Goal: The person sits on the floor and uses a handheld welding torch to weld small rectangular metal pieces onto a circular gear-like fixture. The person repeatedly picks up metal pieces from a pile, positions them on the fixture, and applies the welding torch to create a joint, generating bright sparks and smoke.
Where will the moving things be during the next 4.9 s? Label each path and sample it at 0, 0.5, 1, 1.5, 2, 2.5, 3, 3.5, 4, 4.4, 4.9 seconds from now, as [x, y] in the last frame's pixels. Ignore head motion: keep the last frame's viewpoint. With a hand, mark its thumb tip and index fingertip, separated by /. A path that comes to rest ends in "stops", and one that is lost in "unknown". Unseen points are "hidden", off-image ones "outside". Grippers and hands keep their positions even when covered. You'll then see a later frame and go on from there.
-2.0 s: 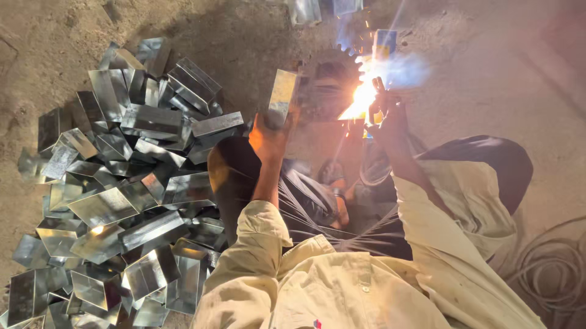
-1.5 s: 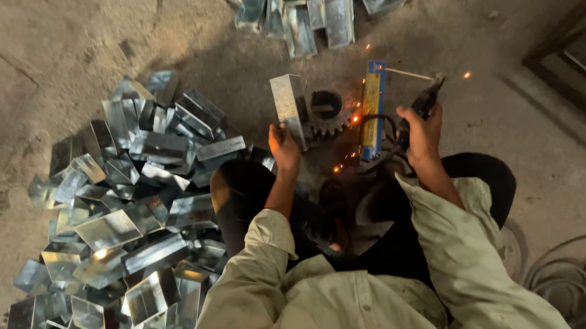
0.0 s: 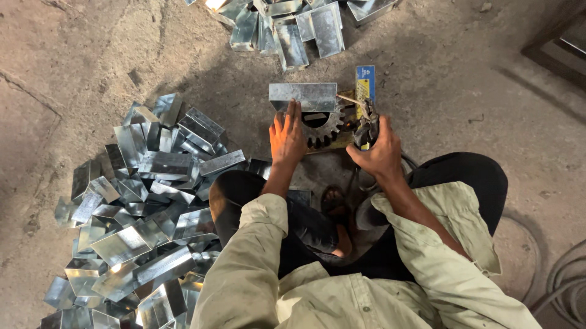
black welding electrode holder with rod: [367, 125] [370, 127] [367, 127] [369, 126] [389, 120] [394, 105] [389, 108] [374, 99] [369, 115] [364, 116] [371, 112]
rectangular galvanized metal box: [303, 97] [303, 96] [303, 96] [303, 96] [303, 96] [297, 90] [280, 90] [295, 88] [295, 86] [301, 89] [304, 82]
left hand: [298, 135]/[296, 102] [303, 158]/[296, 137] [295, 157]/[291, 140] [296, 157]/[292, 141] [295, 138]/[281, 118] [287, 101]/[287, 77] [296, 91]/[279, 77] [292, 91]/[299, 77] [298, 91]/[297, 81] [295, 100]/[300, 78] [284, 99]/[285, 88]
right hand: [348, 144]/[374, 120] [349, 141]/[371, 119] [349, 144]/[372, 120] [349, 147]/[365, 134] [366, 133]/[387, 118] [367, 114]/[395, 96] [364, 116]/[391, 98] [351, 110]/[382, 91] [348, 125]/[378, 108] [345, 126]/[368, 109] [349, 126]/[373, 109]

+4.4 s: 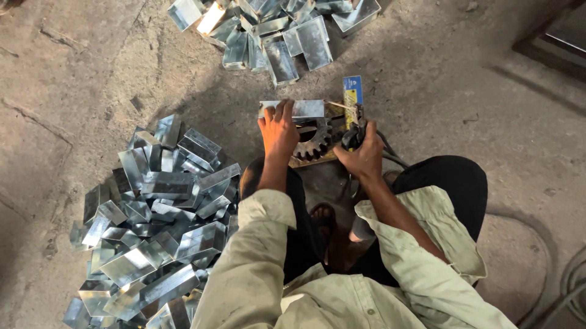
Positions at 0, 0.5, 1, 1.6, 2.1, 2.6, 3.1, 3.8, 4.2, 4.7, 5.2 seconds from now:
black welding electrode holder with rod: [355, 133] [362, 128] [363, 129] [368, 131] [371, 125] [362, 127] [359, 127] [359, 132] stops
left hand: [288, 122]/[290, 101] [276, 122]/[275, 112] stops
right hand: [337, 144]/[359, 126] [342, 144]/[364, 125] [346, 141]/[366, 127] [344, 142]/[361, 122] [351, 138]/[371, 126] [345, 139]/[365, 127] [342, 142]/[360, 124] [342, 141]/[360, 126] [340, 142]/[355, 124] [343, 144]/[361, 127] [348, 140]/[360, 126]

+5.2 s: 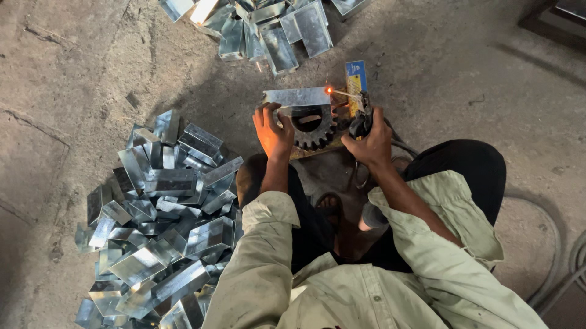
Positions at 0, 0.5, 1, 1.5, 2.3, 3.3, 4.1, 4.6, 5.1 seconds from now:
black welding electrode holder with rod: [363, 119] [376, 113] [389, 114] [394, 111] [397, 108] [390, 105] [368, 110] stops
left hand: [279, 115]/[278, 105] [279, 113]/[276, 103] [311, 113]/[302, 79] [299, 110]/[303, 87] [293, 110]/[291, 88] [299, 101]/[301, 93] [302, 116]/[300, 95] stops
right hand: [351, 128]/[363, 112] [356, 126]/[376, 112] [365, 120]/[391, 105] [368, 117]/[395, 105] [372, 115]/[403, 97] [374, 118]/[400, 97] [351, 135]/[378, 100] stops

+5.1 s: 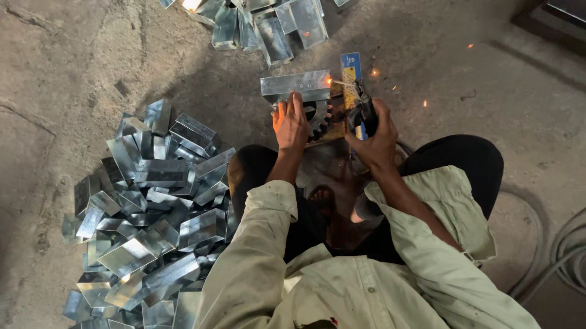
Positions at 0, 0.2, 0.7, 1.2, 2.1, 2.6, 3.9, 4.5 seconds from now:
black welding electrode holder with rod: [364, 110] [365, 109] [366, 107] [381, 103] [379, 104] [371, 108] [363, 111] [359, 114]
left hand: [299, 112]/[294, 92] [299, 113]/[295, 93] [299, 112]/[295, 92] [303, 109]/[295, 92] [304, 93]/[296, 68] [296, 90]/[303, 75] [289, 105]/[281, 94] [283, 106]/[278, 99]
right hand: [348, 130]/[374, 99] [348, 131]/[374, 99] [352, 131]/[376, 97] [362, 122]/[393, 92] [359, 123]/[391, 92] [348, 127]/[382, 96] [345, 128]/[371, 98] [341, 132]/[364, 101]

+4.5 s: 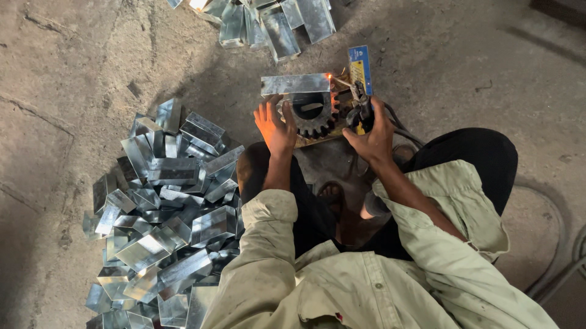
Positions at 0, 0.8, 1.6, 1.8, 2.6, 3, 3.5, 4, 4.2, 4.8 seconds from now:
black welding electrode holder with rod: [363, 110] [392, 102] [403, 94] [393, 101] [396, 98] [381, 108] [387, 106] [361, 113] stops
rectangular galvanized metal box: hidden hidden hidden hidden hidden [223, 138] [292, 102] [297, 93] stops
left hand: [286, 103]/[281, 96] [270, 98]/[255, 86] unknown
right hand: [345, 128]/[368, 96] [369, 114]/[403, 88] [379, 110]/[413, 82] [377, 113]/[407, 86] [382, 110]/[401, 80] [368, 116]/[390, 93] [369, 118]/[395, 96] [343, 128]/[370, 102] stops

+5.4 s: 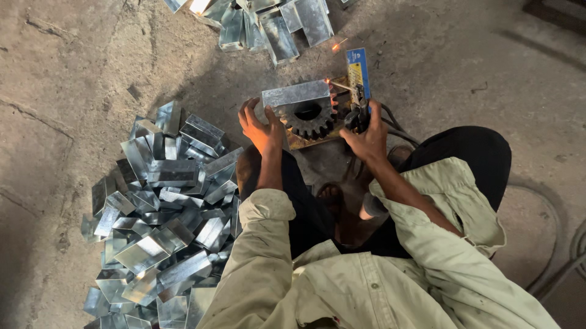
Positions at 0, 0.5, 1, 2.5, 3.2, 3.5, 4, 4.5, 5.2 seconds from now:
black welding electrode holder with rod: [359, 111] [358, 111] [371, 107] hidden [357, 113] [356, 112] [373, 107] [374, 104] [365, 107]
rectangular galvanized metal box: [296, 94] [294, 96] [296, 92] hidden [290, 83] [290, 83] [296, 86] [301, 92] [300, 93]
left hand: [268, 109]/[256, 100] [267, 107]/[257, 99] [307, 104]/[288, 77] [275, 116]/[276, 117] [275, 117]/[275, 117] [274, 117]/[274, 116] [286, 93]/[289, 95] [305, 112]/[306, 105] [304, 87]/[308, 72]
right hand: [342, 129]/[364, 101] [344, 129]/[365, 100] [352, 120]/[378, 95] [343, 129]/[364, 99] [346, 133]/[362, 104] [343, 134]/[359, 103] [354, 121]/[382, 94] [356, 118]/[382, 95] [348, 122]/[373, 95]

